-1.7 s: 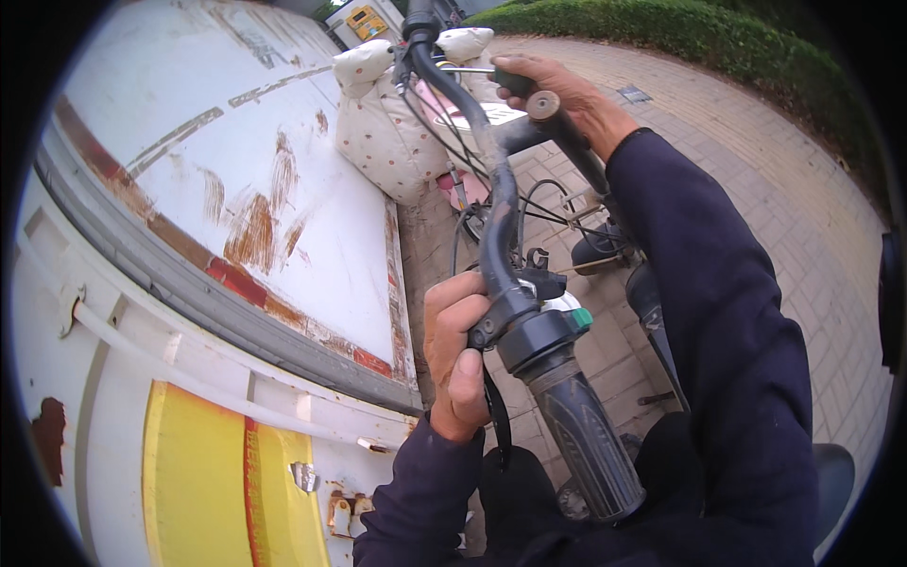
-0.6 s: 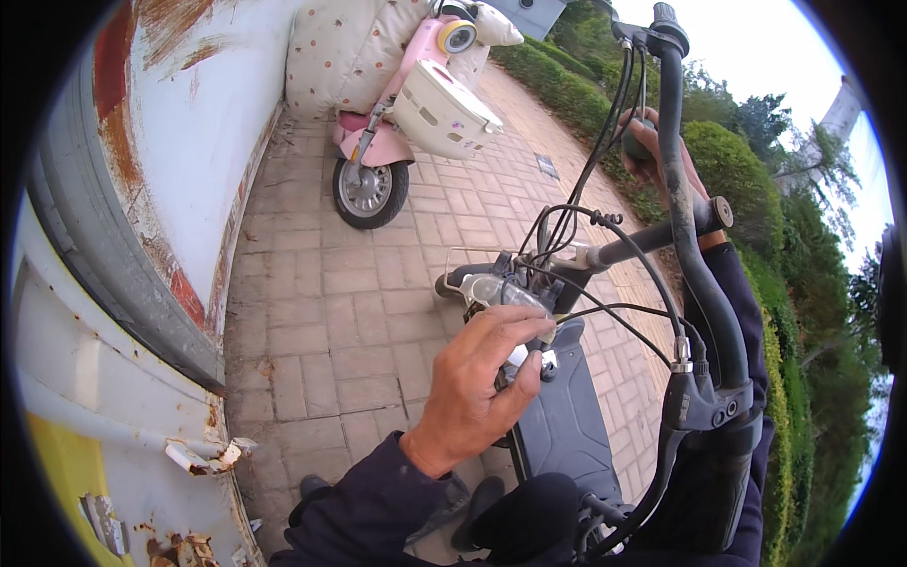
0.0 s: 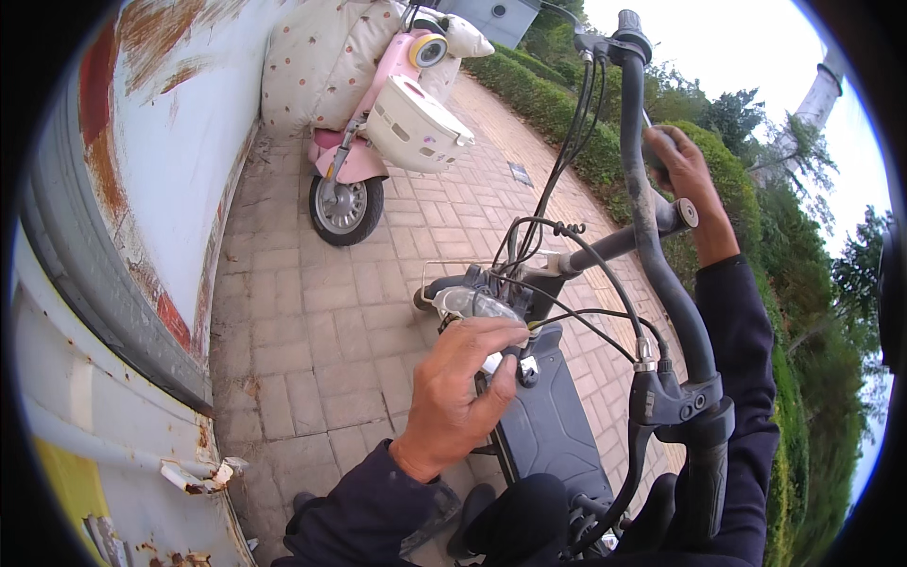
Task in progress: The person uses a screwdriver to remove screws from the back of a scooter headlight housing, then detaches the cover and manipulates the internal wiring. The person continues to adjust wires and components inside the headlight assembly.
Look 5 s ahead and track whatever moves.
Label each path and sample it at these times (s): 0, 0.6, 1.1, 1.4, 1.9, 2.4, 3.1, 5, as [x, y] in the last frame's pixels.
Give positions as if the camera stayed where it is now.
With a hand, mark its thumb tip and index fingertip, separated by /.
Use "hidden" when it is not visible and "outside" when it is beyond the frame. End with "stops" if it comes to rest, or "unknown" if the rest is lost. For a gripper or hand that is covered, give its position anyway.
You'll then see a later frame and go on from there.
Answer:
green-handled screwdriver: [655, 139] [668, 13] [662, 2] [659, 2] [643, 10] [639, 9] [642, 9] [688, 9]
left hand: [505, 359]/[518, 332] [465, 337]/[472, 325] [462, 345]/[464, 330] [470, 345]/[469, 326] [469, 340]/[471, 327] [457, 340]/[460, 331] [454, 345]/[459, 337] [435, 339]/[442, 330]
right hand: [649, 125]/[643, 131] [660, 5]/[682, 12] outside/[674, 7] [646, 2]/[672, 5] outside outside outside [670, 2]/outside

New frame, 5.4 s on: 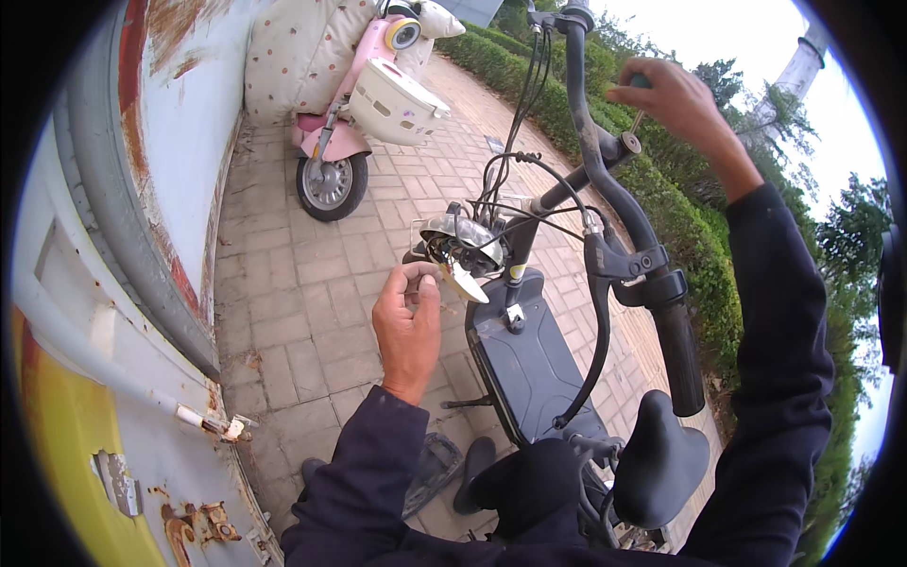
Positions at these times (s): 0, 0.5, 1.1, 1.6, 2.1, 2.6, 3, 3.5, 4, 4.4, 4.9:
green-handled screwdriver: [638, 85] [586, 93] [684, 129] [725, 374] [530, 323] [522, 267] [520, 292] [502, 310] [536, 305] [531, 304] [523, 296]
black scooter handlebar: [591, 153] [589, 152] [630, 212] stops
chrome headlight housing: [463, 240] [463, 240] [463, 240] [463, 240] [463, 240] [478, 237] [512, 261] stops
cream oval headlight cover: [465, 281] [465, 281] [465, 281] [457, 276] [450, 291] [467, 305] [460, 296] [465, 297] [488, 302] stops
bundle of coloured wires with connectors: hidden hidden hidden [445, 247] [430, 256] [462, 279] [435, 279] [451, 286] [471, 282] [488, 293] [485, 299]
left hand: [432, 279]/[435, 271] [432, 311]/[434, 301] [437, 300]/[432, 289] [473, 275]/[429, 251] [438, 268]/[426, 256] [450, 302]/[457, 298] [416, 293]/[403, 290] [433, 290]/[446, 273] [478, 342]/[492, 332] [504, 352]/[522, 340] [502, 368]/[511, 355]
right hand: [608, 95]/[628, 94] [552, 103]/[582, 104] [679, 120]/[681, 138] [743, 346]/[733, 344] [501, 321]/[528, 288] [505, 252]/[508, 257] [503, 279]/[509, 280] [483, 310]/[492, 285] [524, 295]/[527, 282] [520, 298]/[517, 275] [497, 289]/[503, 271]

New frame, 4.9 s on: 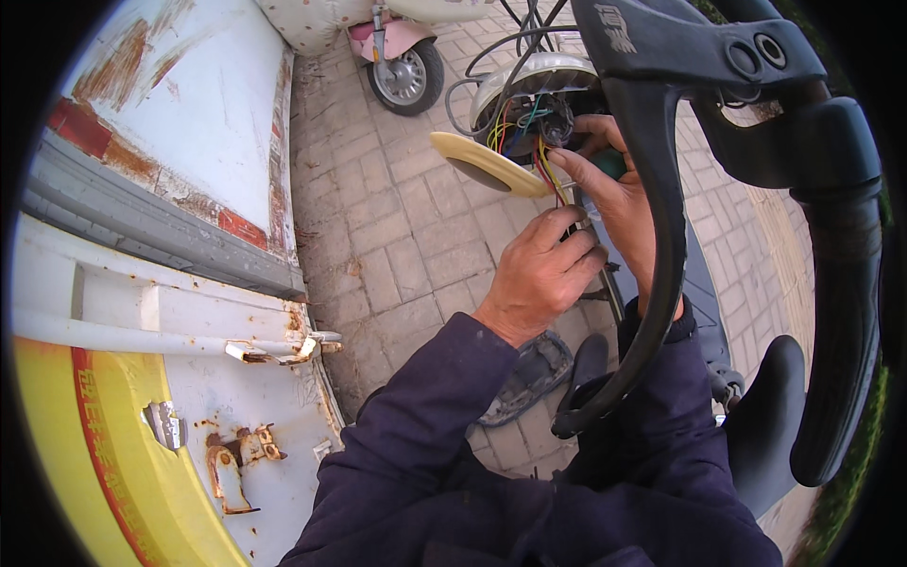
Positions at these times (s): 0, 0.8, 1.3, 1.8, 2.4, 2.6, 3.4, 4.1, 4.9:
green-handled screwdriver: [602, 166] [595, 183] [596, 190] [577, 196] [577, 242] [584, 258] [580, 243] [533, 262] [580, 328]
bundle of coloured wires with connectors: [550, 173] [545, 162] [532, 166] [534, 165] [536, 166] [527, 175] [490, 179] [477, 183] [522, 190]
left hand: [585, 268]/[595, 251] [563, 246]/[568, 238] [569, 250]/[573, 245] [576, 252]/[578, 246] [524, 169]/[529, 162] [512, 156]/[516, 159] [447, 139]/[476, 141] [440, 151]/[464, 143] [467, 163]/[491, 158]
right hand: [560, 158]/[570, 132] [605, 153]/[599, 145] [582, 153]/[581, 150] [552, 158]/[549, 145] [557, 199]/[551, 190] [557, 205]/[542, 202] [552, 204]/[544, 141] [477, 257]/[484, 198] [591, 214]/[560, 268]

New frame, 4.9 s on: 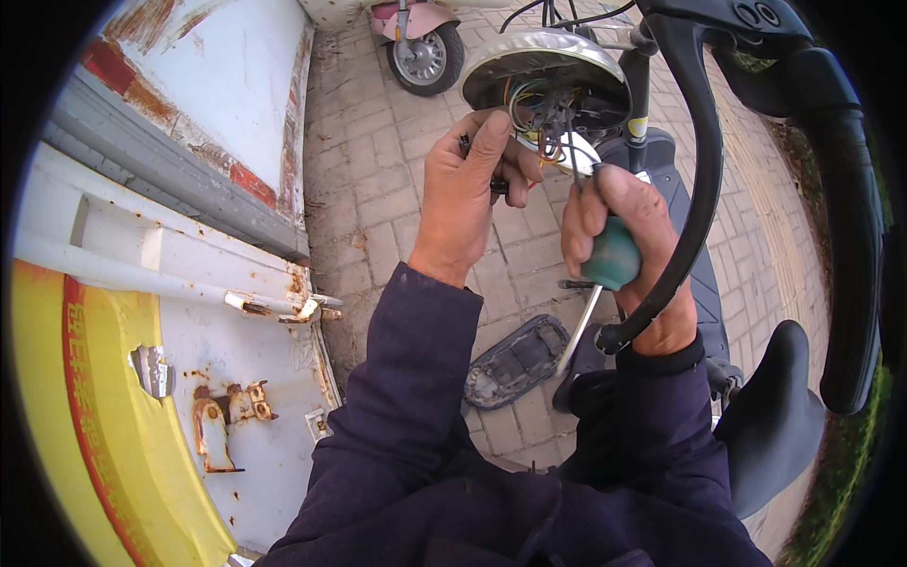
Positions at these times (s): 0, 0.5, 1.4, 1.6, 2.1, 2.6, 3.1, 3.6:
green-handled screwdriver: [602, 279] [650, 250] [593, 279] [595, 273] [614, 277] [637, 252] [635, 263] [634, 275]
black scooter handlebar: [758, 28] [758, 28] [758, 28] [758, 28] [706, 138] [705, 156] outside outside
chrome headlight housing: [546, 82] [546, 82] [546, 82] [546, 82] [580, 83] [614, 86] [613, 53] [590, 67]
bundle of coloured wires with connectors: [550, 146] [576, 149] [568, 166] [591, 169] [612, 159] [617, 136] [690, 171] [623, 138]
left hand: [497, 118]/[519, 120] [530, 151]/[547, 139] [585, 212]/[584, 199] [590, 232]/[590, 198] [539, 70]/[521, 50] [600, 39]/[545, 17] [550, 26]/[516, 25] [564, 38]/[544, 47]
right hand: [617, 169]/[585, 220] [681, 153]/[653, 181] [591, 217]/[574, 183] [580, 220]/[576, 191] [622, 197]/[587, 205] [663, 184]/[640, 165] [669, 200]/[648, 213] [637, 206]/[618, 198]

